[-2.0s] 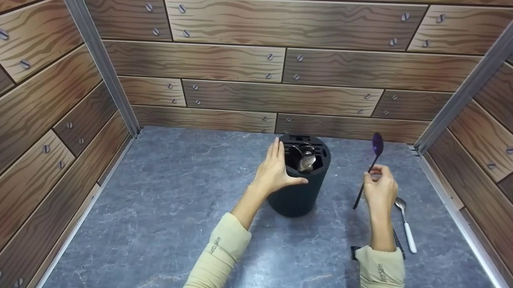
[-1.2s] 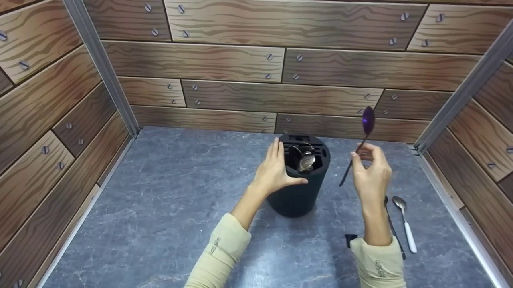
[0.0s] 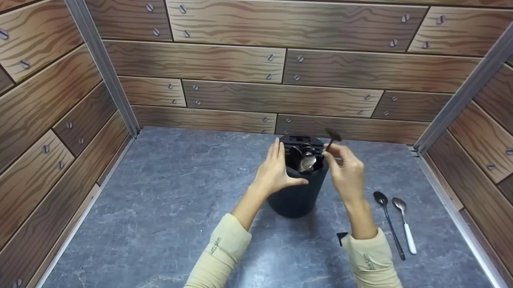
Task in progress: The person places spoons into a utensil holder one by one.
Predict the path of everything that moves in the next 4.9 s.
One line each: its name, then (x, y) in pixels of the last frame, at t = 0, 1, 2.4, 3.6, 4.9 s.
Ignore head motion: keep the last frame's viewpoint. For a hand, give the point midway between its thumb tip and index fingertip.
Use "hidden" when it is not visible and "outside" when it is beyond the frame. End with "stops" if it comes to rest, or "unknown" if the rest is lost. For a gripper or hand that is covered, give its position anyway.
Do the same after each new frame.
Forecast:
right hand: (331, 153) (343, 167) (383, 189) (395, 209) (392, 218)

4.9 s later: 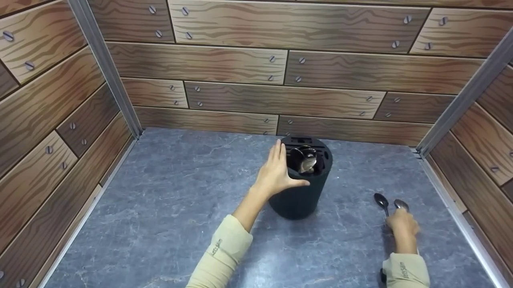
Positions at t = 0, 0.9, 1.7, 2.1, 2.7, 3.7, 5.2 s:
black long spoon: (390, 220) (386, 205) (382, 198) (374, 191) (371, 166) (347, 147) hidden
right hand: (394, 220) (390, 208) (387, 197) (384, 189) (381, 172) (351, 153) (356, 179)

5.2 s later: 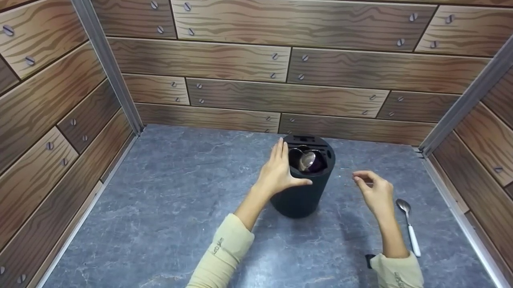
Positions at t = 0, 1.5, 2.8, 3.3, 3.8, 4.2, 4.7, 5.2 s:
white-handled metal spoon: (410, 226) (409, 225) (410, 223) (408, 216) (404, 201) (400, 194) (396, 187) (390, 179)
right hand: (359, 179) (413, 215) (414, 221) (411, 215) (406, 200) (400, 192) (396, 186) (390, 180)

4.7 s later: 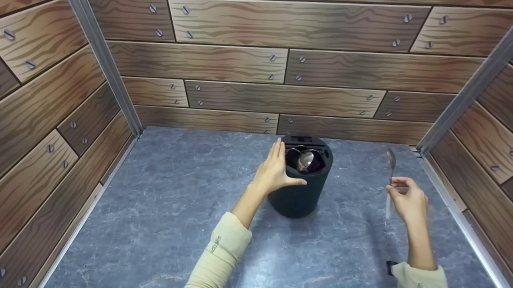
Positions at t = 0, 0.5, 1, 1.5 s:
white-handled metal spoon: (390, 183) (385, 176) (371, 167) hidden
right hand: (394, 185) (387, 178) (374, 169) unknown

